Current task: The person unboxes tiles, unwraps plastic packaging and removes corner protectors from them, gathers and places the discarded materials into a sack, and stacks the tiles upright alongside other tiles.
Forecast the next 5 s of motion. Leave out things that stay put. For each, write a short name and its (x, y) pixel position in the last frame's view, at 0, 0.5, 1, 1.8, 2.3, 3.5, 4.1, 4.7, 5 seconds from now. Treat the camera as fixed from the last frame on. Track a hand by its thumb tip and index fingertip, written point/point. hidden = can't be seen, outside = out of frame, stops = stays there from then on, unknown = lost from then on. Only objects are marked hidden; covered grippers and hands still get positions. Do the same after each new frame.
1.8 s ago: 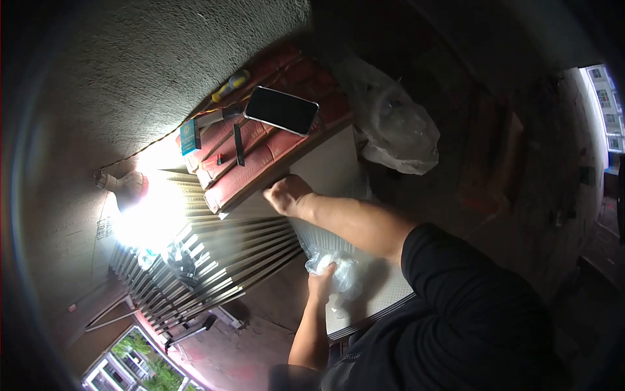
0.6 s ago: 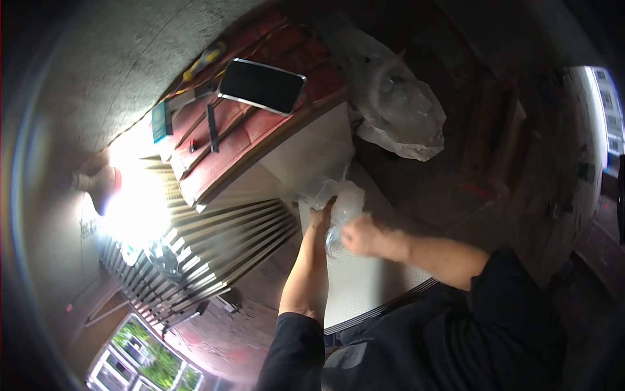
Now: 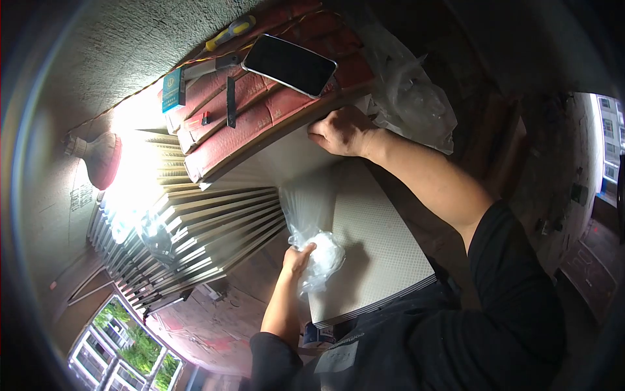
crumpled clear plastic film: (320, 255) (243, 303) (277, 240) hidden hidden hidden (301, 167) (312, 169) (302, 164)
left hand: (314, 247)/(306, 250) (236, 311)/(219, 300) (245, 234)/(228, 233) (213, 186)/(204, 189) (215, 198)/(211, 200) (224, 194)/(227, 195) (283, 197)/(297, 195) (291, 163)/(317, 167) (293, 176)/(304, 169)
right hand: (313, 135)/(317, 134) (262, 261)/(261, 272) (381, 269)/(383, 261) unknown

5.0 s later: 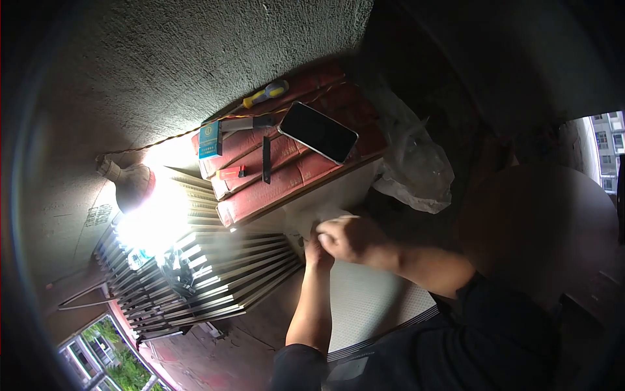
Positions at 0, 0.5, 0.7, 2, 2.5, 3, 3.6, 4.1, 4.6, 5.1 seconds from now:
crumpled clear plastic film: (320, 217) (342, 277) (341, 309) (401, 297) (490, 181) hidden hidden hidden hidden hidden
thick stack of grey tiles: (366, 293) (366, 293) (366, 293) (366, 293) (366, 293) (366, 293) (366, 293) (359, 268) (349, 257) (350, 230)
thin stack of grey tiles: hidden hidden hidden hidden hidden hidden (313, 200) (319, 209) (316, 214) (316, 214)
white woven sack: (412, 161) (412, 161) (412, 161) (412, 161) (412, 161) (416, 144) (410, 158) (405, 166) stops
left hand: (313, 227)/(322, 221) (339, 279)/(326, 276) (342, 309)/(331, 305) (362, 301)/(355, 277) (445, 223)/(425, 194) (399, 195)/(399, 191) (241, 242)/(233, 243) (238, 233)/(242, 238) (247, 301)/(237, 294) (277, 294)/(267, 292)
right hand: (323, 232)/(323, 227) (298, 209)/(306, 209) (298, 208)/(304, 206) (405, 260)/(405, 246) (495, 194)/(480, 182) (391, 163)/(395, 149) (408, 164)/(405, 157) (400, 287)/(395, 275) (431, 289)/(429, 274) (425, 306)/(422, 290)

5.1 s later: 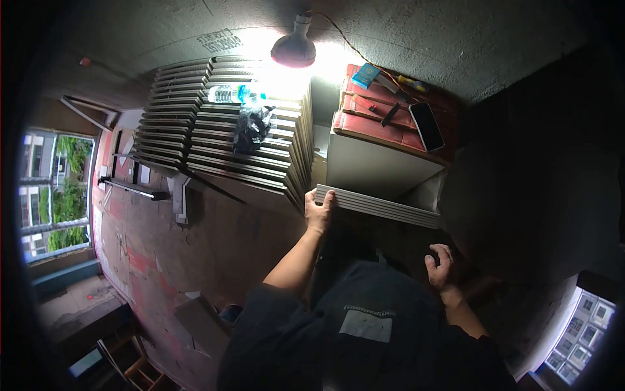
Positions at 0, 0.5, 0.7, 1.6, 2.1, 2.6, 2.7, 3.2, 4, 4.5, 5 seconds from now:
thick stack of grey tiles: (378, 207) (381, 211) (370, 220) (359, 257) (354, 316) (280, 370) (269, 369) (228, 353) (257, 353) (252, 342) (234, 333)
left hand: (332, 192)/(317, 191) (331, 190)/(315, 187) (322, 205)/(318, 206) (316, 265)/(321, 269) (307, 356)/(315, 353) outside outside outside outside (254, 384)/(261, 382) (213, 362)/(213, 362)
right hand: (430, 257)/(433, 247) (410, 233)/(412, 222) (404, 217)/(406, 209) (384, 236)/(386, 237) (365, 345)/(369, 332) outside/(292, 389) outside/(275, 386) (202, 359)/(210, 350) (241, 345)/(252, 340) (257, 346)/(262, 343) (259, 347)/(265, 343)

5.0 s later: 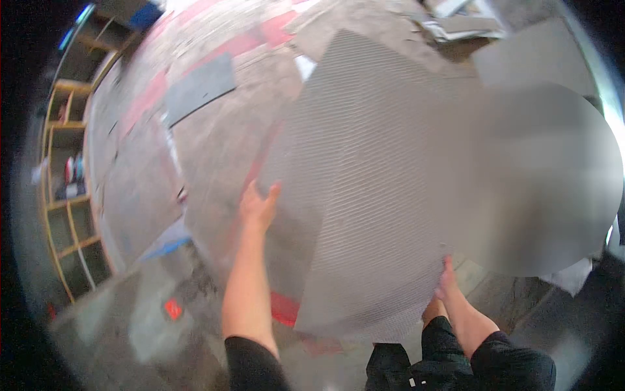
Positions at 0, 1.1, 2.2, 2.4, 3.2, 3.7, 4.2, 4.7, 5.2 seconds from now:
thick stack of grey tiles: (376, 186) (338, 155) (317, 184) stops
left hand: (277, 186)/(251, 182) (395, 291)/(374, 272) unknown
right hand: (448, 256)/(432, 255) (452, 251)/(460, 235) (530, 319)/(531, 314) (545, 333)/(542, 331) (572, 291)/(570, 291) (589, 262)/(588, 262) (596, 261)/(594, 262) (598, 254)/(593, 257) (600, 255)/(596, 257)

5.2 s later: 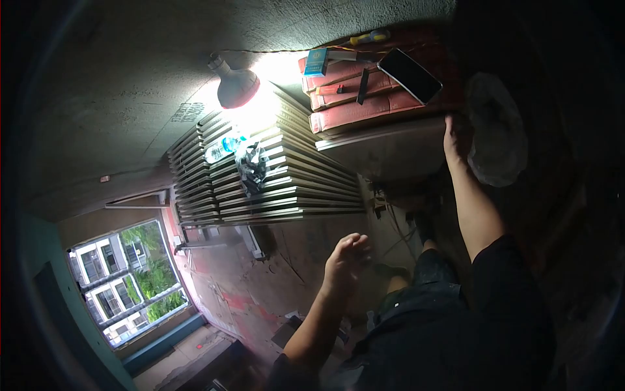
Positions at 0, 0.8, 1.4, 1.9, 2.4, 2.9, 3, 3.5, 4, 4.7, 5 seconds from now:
thin stack of grey tiles: (391, 152) (396, 212) (335, 358) outside outside (316, 379) (319, 371) (329, 363) (338, 340) (314, 355) (311, 349)
left hand: (347, 240)/(357, 236) (355, 239)/(362, 242) (362, 339)/(367, 338) outside outside (350, 387)/(357, 383) (356, 380)/(364, 377) (372, 379)/(380, 377) (358, 382)/(360, 386) (311, 372)/(314, 373) (312, 370)/(312, 374)
right hand: (448, 114)/(457, 114) (447, 202)/(446, 208) (456, 264)/(458, 264) (343, 339)/(354, 332) (297, 353)/(304, 346) (315, 342)/(322, 335) (323, 337)/(329, 330) (332, 337)/(336, 331) (333, 339)/(338, 334) (331, 355)/(337, 352) (329, 361)/(337, 355)

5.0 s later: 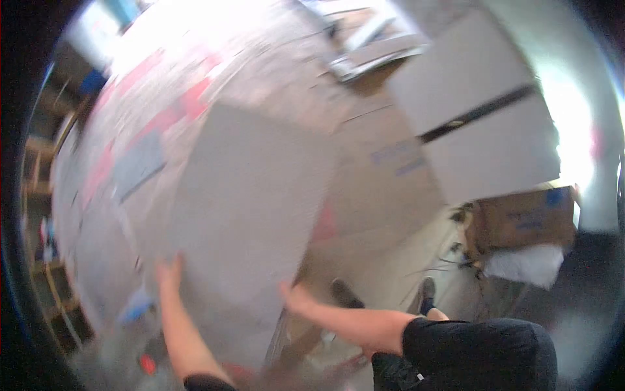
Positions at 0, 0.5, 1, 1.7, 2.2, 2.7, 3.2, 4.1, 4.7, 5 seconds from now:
thin stack of grey tiles: (249, 220) (241, 196) (241, 196) hidden hidden hidden hidden hidden hidden hidden
bundle of cardboard strips and straps: (469, 238) (469, 238) (469, 238) (469, 238) (471, 234) (462, 237) (458, 239) (494, 233) (509, 223) (530, 208)
left hand: (182, 253)/(160, 256) (362, 322)/(345, 313) (511, 305)/(499, 302) (490, 213)/(488, 199) (475, 226)/(481, 217) (468, 221)/(473, 215) (468, 223)/(468, 218) (491, 247)/(488, 249) (510, 239)/(507, 238) (525, 230)/(521, 227)
right hand: (278, 285)/(291, 288) (501, 284)/(501, 286) (532, 330)/(527, 336) (499, 250)/(501, 248) (487, 245)/(490, 242) (478, 252)/(481, 240) (473, 256)/(475, 249) (502, 245)/(503, 243) (498, 273)/(498, 274) (524, 252)/(523, 247)

